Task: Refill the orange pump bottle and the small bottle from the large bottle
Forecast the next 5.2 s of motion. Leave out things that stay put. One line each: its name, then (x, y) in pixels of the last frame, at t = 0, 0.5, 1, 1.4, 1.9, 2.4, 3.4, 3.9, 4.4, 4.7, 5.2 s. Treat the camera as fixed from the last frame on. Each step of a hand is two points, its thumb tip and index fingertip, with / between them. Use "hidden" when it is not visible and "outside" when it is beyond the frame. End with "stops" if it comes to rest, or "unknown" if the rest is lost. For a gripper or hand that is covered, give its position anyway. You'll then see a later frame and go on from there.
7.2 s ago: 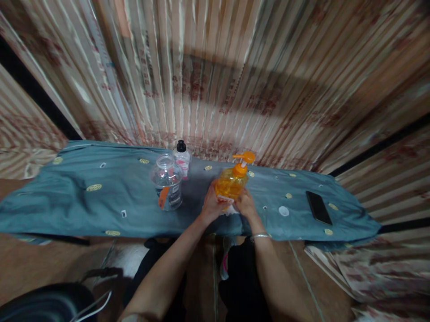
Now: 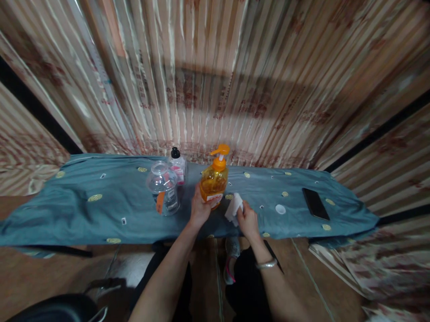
orange pump bottle: (214, 181) (209, 174) (238, 173) (262, 176) (265, 177) (262, 169) (264, 167) stops
white tissue: (233, 207) (235, 204) (226, 203) (226, 203) (226, 203) (226, 203) (226, 203) (226, 203) (226, 203) (226, 203) (222, 209)
left hand: (220, 195)/(208, 182) (213, 184)/(208, 178) unknown
right hand: (234, 207)/(232, 201) (213, 206)/(220, 187) (239, 194)/(245, 181) (248, 196)/(251, 188) (251, 193)/(260, 189) (256, 185)/(259, 176) unknown

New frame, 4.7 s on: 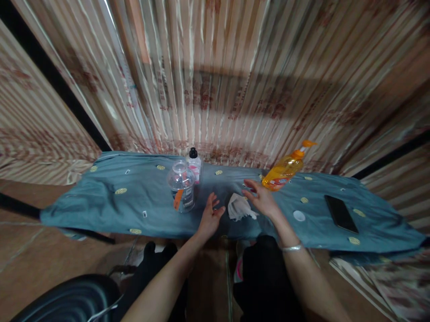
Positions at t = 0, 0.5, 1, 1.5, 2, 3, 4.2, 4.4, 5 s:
small clear bottle with pink label: (194, 168) (194, 168) (194, 168) (194, 168) (208, 177) (238, 197) stops
black bottle cap: (193, 153) (193, 153) (193, 153) (193, 153) (209, 160) (253, 179) stops
left hand: (223, 203)/(218, 194) (235, 215)/(233, 207) (227, 208)/(225, 203) (221, 207)/(214, 195) (221, 207)/(210, 190) (242, 213)/(229, 190) stops
right hand: (242, 190)/(242, 182) (234, 202)/(235, 201) (235, 198)/(238, 195) (212, 185)/(216, 168) unknown

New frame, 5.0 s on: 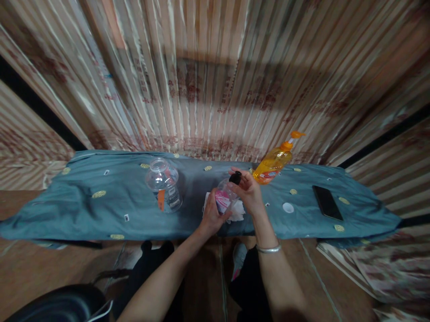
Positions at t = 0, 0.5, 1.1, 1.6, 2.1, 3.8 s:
black bottle cap: (235, 177) (236, 178) (236, 177) (236, 178) (236, 178) (252, 200)
right hand: (229, 184)/(234, 173) (230, 183)/(235, 176) (233, 182)/(233, 173) (229, 184)/(232, 175) (230, 186)/(232, 172) (221, 208)/(227, 192)

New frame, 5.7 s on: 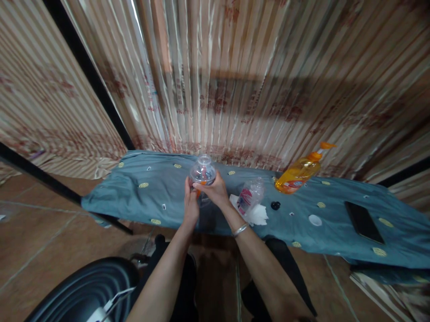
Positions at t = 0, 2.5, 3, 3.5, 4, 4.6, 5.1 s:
large clear bottle with orange and black label: (203, 175) (210, 188) (207, 188) (204, 186) stops
left hand: (196, 185)/(191, 178) (195, 195)/(189, 186) (193, 194)/(187, 185) (191, 189)/(186, 182) (195, 192)/(185, 183) (195, 194)/(186, 187) (198, 197)/(186, 192)
right hand: (193, 184)/(205, 171) (242, 197)/(250, 181) (245, 197)/(252, 180) (241, 198)/(250, 182) stops

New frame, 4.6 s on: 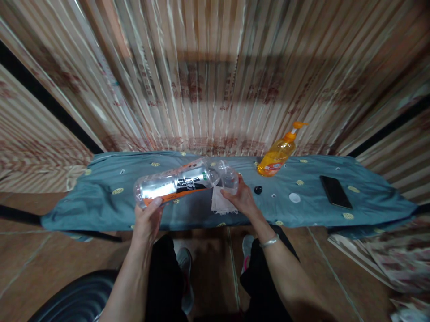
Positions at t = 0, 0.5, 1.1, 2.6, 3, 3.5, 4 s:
left hand: (164, 196)/(157, 189) (170, 198)/(158, 195) (170, 199)/(158, 191) (171, 200)/(160, 192) (172, 201)/(161, 188) (175, 204)/(161, 193) (176, 209)/(157, 190)

